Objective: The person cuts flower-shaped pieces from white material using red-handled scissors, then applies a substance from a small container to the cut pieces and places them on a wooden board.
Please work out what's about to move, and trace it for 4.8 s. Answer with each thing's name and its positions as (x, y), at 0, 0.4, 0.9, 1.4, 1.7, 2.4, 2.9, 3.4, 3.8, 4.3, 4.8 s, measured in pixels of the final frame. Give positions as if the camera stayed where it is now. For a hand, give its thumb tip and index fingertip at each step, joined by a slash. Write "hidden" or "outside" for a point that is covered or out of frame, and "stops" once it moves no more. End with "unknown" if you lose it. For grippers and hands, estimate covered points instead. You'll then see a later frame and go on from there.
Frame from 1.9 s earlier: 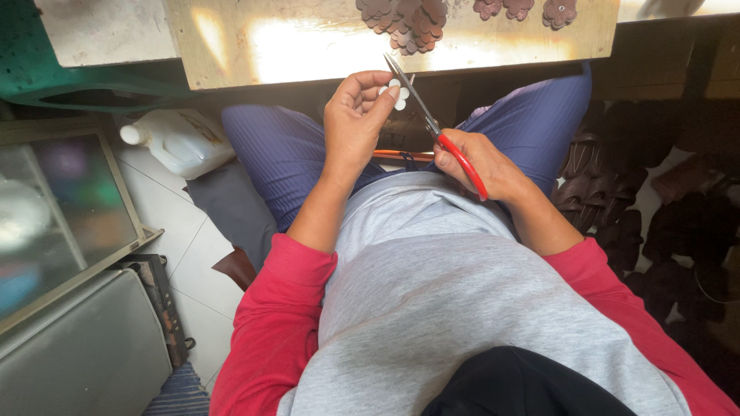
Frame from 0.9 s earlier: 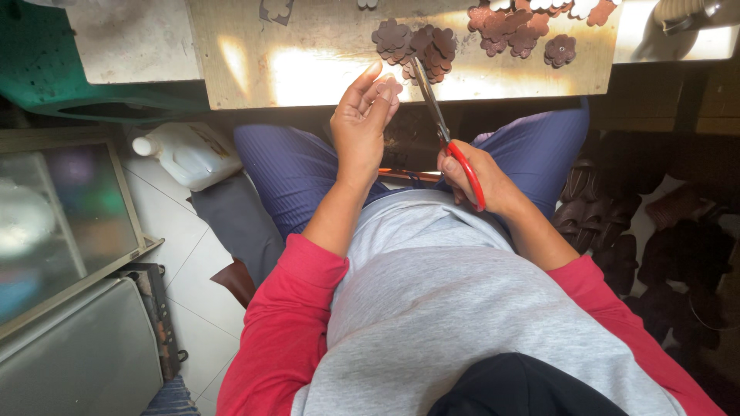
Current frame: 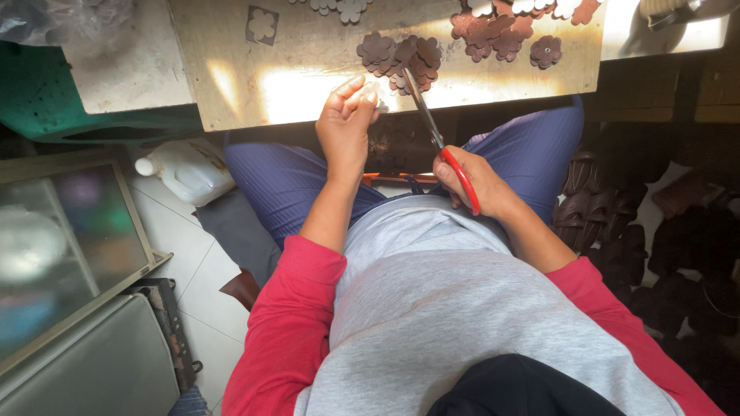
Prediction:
red-handled scissors: (441, 146) (455, 139) (458, 141) (477, 110) (497, 83) (529, 66) (542, 46) (535, 41) outside outside (573, 10)
small white flower cutout: (370, 96) outside hidden hidden hidden hidden hidden hidden hidden hidden hidden
clear plastic glue jar: hidden hidden hidden hidden hidden outside outside outside (343, 33) (364, 89) (391, 103)
round blue lid: hidden hidden hidden hidden hidden outside outside outside (347, 23) (364, 81) (392, 98)
left hand: (370, 96)/(361, 78) (330, 2)/outside (357, 10)/outside (385, 35)/outside (466, 90)/(466, 46) outside outside outside (375, 50)/outside (390, 101)/(339, 58) (413, 121)/(358, 69)
right hand: (437, 165)/(440, 177) (445, 161)/(453, 169) (444, 165)/(456, 170) (454, 135)/(471, 138) (472, 110)/(494, 112) (493, 65)/(516, 48) (491, 77)/(516, 43) (496, 61)/(523, 52) (520, 17)/(552, 16) (544, 11)/(577, 12) (462, 67)/(476, 34)

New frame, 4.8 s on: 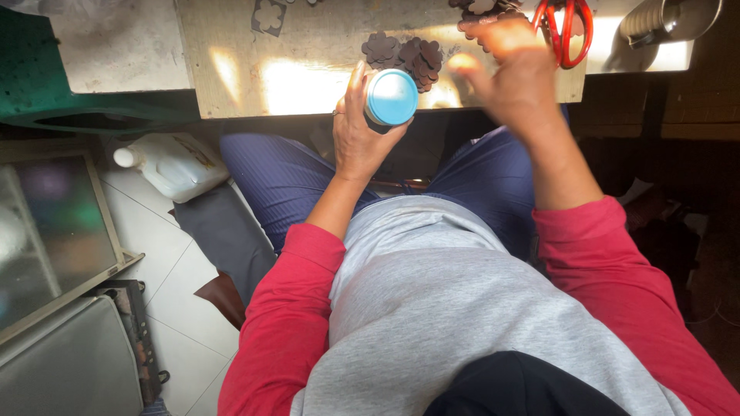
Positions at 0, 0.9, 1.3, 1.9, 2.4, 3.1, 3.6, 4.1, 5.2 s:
clear plastic glue jar: (388, 103) (390, 113) (411, 120) (480, 77) (485, 66) stops
round blue lid: (392, 97) (480, 71) stops
brown flower cutout with white back: hidden hidden hidden hidden hidden hidden (511, 14) (446, 106) (410, 122)
left hand: (409, 122)/(359, 67) (410, 132)/(362, 74) (422, 144)/(386, 82) (486, 106)/(463, 26) (473, 108)/(454, 26) (424, 68)/(416, 36) (410, 81)/(397, 41) (429, 101)/(433, 82) (404, 121)/(400, 101)
right hand: (460, 71)/(475, 40) (502, 59)/(464, 53) (475, 63)/(472, 59) (498, 81)/(505, 64) (505, 82)/(511, 55) (502, 61)/(513, 46) (513, 5)/(523, 9) (455, 120)/(462, 112) (453, 97)/(476, 79)

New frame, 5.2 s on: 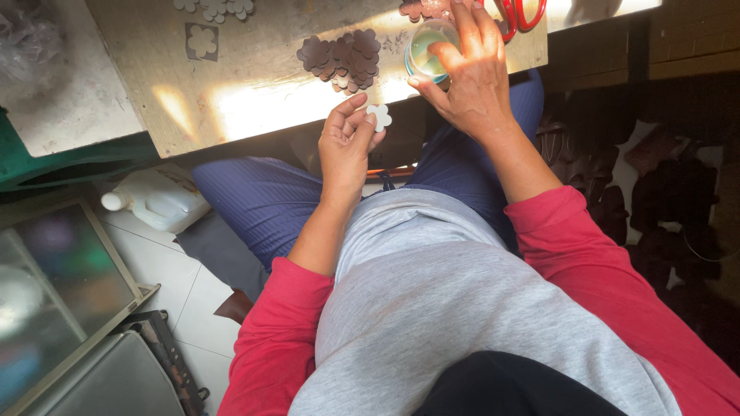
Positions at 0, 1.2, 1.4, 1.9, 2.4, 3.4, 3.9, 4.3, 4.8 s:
brown flower cutout with white back: (378, 117) (398, 118) (400, 120) (399, 125) (405, 128) (423, 116) (416, 147) (405, 145) (400, 143)
brown flower cutout: hidden hidden hidden hidden hidden (377, 43) (399, 142) stops
left hand: (372, 117)/(365, 96) (383, 125)/(374, 88) (383, 126)/(371, 86) (382, 128)/(366, 89) (386, 129)/(375, 94) (388, 50)/(383, 35) (376, 130)/(406, 118) stops
right hand: (417, 82)/(438, 60) (417, 134)/(405, 120) (414, 137)/(403, 123) (418, 139)/(406, 124) (434, 125)/(434, 92) (441, 117)/(458, 70) (432, 137)/(433, 84) (417, 135)/(424, 84) (415, 129)/(421, 87)

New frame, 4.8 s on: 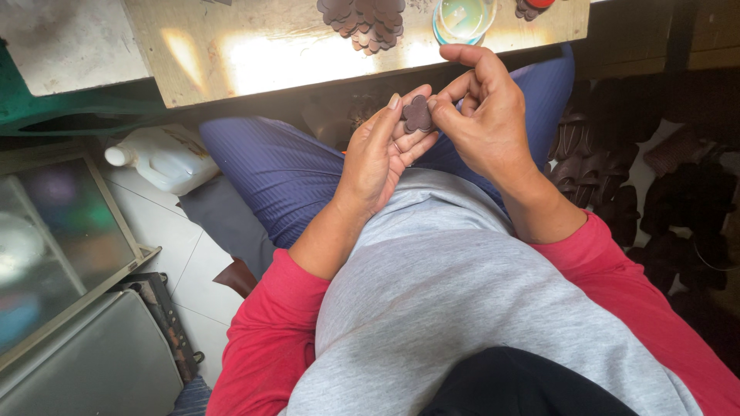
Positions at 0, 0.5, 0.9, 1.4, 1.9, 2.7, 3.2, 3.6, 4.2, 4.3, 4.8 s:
brown flower cutout with white back: (417, 113) (412, 117) (411, 115) (409, 108) (417, 104) (412, 103) (405, 103) (302, 42) (261, 23) (253, 20) (253, 20)
brown flower cutout: (415, 114) (411, 118) (410, 116) (407, 109) (416, 105) (412, 104) (405, 104) (302, 43) (261, 25) (253, 21) (253, 21)
left hand: (391, 100)/(425, 91) (395, 105)/(423, 91) (402, 106)/(423, 90) (400, 105)/(414, 84) (410, 111)/(401, 78) (405, 109)/(397, 82) (400, 104)/(390, 80) (300, 38)/(281, 20) (302, 26)/outside (341, 30)/(316, 1) (425, 43)/(417, 11)
right hand: (434, 99)/(446, 52) (431, 101)/(442, 55) (431, 101)/(442, 54) (433, 110)/(447, 57) (430, 106)/(444, 55) (425, 110)/(435, 60) (419, 113)/(433, 58) (481, 8)/outside outside outside (442, 52)/outside

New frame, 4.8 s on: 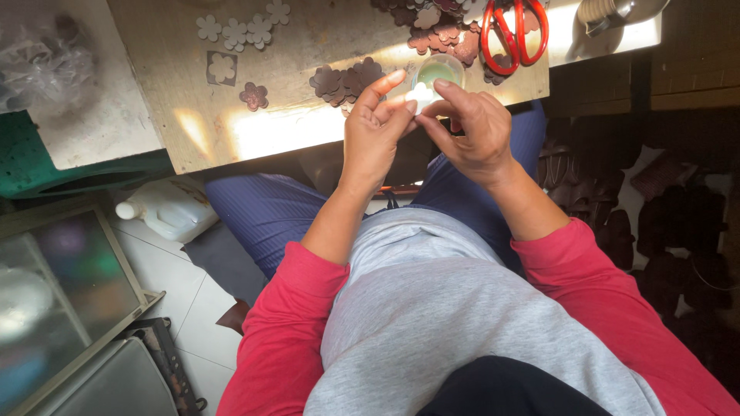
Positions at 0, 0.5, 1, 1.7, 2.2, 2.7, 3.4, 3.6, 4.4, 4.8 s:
brown flower cutout with white back: (421, 97) (385, 128) (381, 128) (409, 138) (407, 141) (408, 147) (422, 146) (425, 139) (419, 137) (417, 155)
left hand: (408, 104)/(400, 77) (383, 126)/(379, 110) (377, 131)/(370, 108) (391, 140)/(387, 107) (390, 143)/(383, 106) (390, 146)/(381, 110) (380, 118)/(380, 102) (374, 77)/(360, 63) (343, 81)/(343, 56) (379, 148)/(398, 135)
right hand: (423, 113)/(449, 75) (422, 121)/(440, 87) (426, 114)/(456, 103) (432, 158)/(416, 140) (428, 162)/(412, 143) (445, 168)/(430, 155) (439, 146)/(453, 106) (441, 140)/(461, 94) (436, 138)/(451, 88) (433, 149)/(439, 96)

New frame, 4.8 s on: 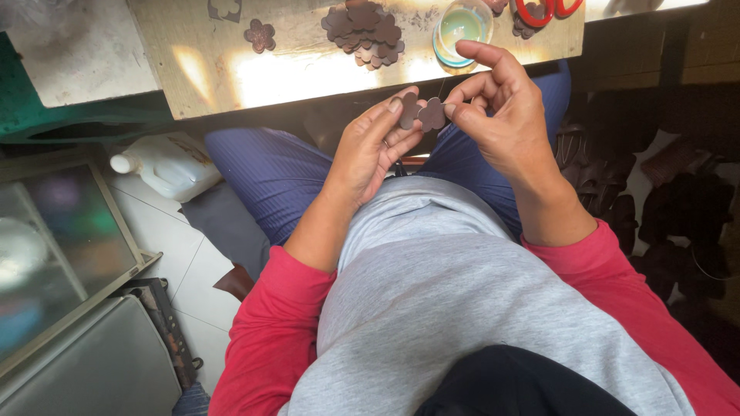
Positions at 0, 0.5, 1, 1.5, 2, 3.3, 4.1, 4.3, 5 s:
brown flower cutout with white back: (432, 114) (419, 117) (416, 120) (410, 120) (407, 114) (415, 116) (409, 120) (410, 120) (238, 44)
brown flower cutout: (408, 111) (410, 119) (414, 121) (409, 121) (406, 115) (414, 117) (409, 121) (410, 121) (238, 45)
left hand: (392, 105)/(412, 93) (383, 103)/(421, 100) (386, 108)/(421, 102) (407, 117)/(421, 102) (405, 119)/(409, 95) (393, 113)/(399, 94) (408, 125)/(395, 93) (412, 123)/(399, 92) (244, 39)/(201, 16)
right hand: (450, 107)/(462, 48) (437, 111)/(449, 55) (433, 112)/(448, 61) (427, 115)/(443, 62) (425, 116)/(443, 59) (430, 114)/(447, 61) (423, 119)/(439, 67) (424, 119)/(440, 66) (493, 38)/outside

